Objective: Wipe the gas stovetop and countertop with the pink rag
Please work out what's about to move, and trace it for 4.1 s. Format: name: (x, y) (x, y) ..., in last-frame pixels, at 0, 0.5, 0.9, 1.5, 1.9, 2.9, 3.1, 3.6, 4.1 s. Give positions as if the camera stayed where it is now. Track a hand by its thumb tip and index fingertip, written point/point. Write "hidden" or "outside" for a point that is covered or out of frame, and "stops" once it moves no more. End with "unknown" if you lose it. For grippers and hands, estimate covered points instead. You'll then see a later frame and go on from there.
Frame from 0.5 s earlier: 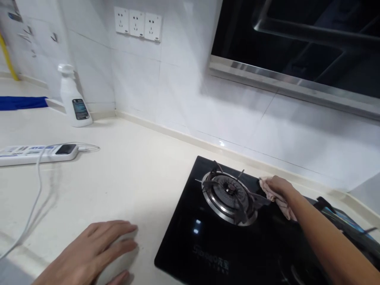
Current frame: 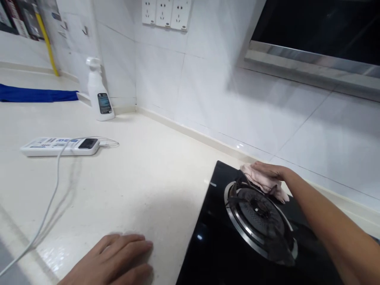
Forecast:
pink rag: hidden (213, 166) (190, 193) outside hidden outside outside outside hidden

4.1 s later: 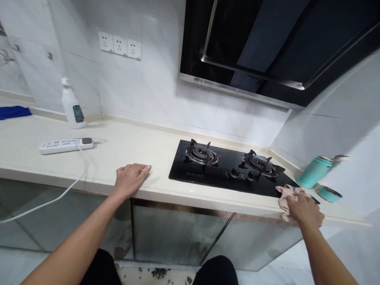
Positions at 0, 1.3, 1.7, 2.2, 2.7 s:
pink rag: hidden (266, 204) (304, 213) (163, 191) (161, 183)
left hand: (149, 167)/(149, 169) (153, 169)/(150, 172) (154, 169)/(151, 172) (150, 169)/(150, 168) (160, 182)/(162, 173)

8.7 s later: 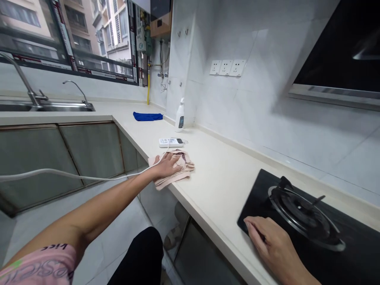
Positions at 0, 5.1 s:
pink rag: (172, 169) outside
right hand: (251, 229)/(244, 224) outside

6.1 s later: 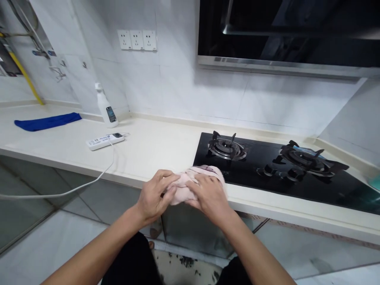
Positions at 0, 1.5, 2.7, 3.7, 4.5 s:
pink rag: (197, 184) (333, 193) (280, 175) hidden (256, 152)
left hand: (171, 188)/(179, 178) (174, 168)/(174, 168) (173, 168)/(173, 168) (173, 168)/(173, 168) (171, 165)/(170, 168)
right hand: (189, 202)/(188, 184) (322, 186)/(318, 192) (287, 171)/(281, 167) unknown

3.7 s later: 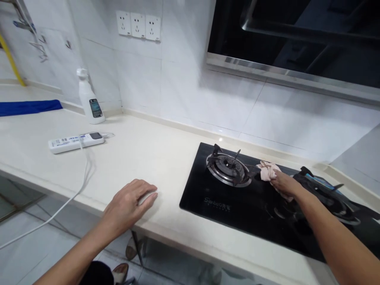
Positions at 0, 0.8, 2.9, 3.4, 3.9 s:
pink rag: hidden (263, 178) hidden hidden (327, 245)

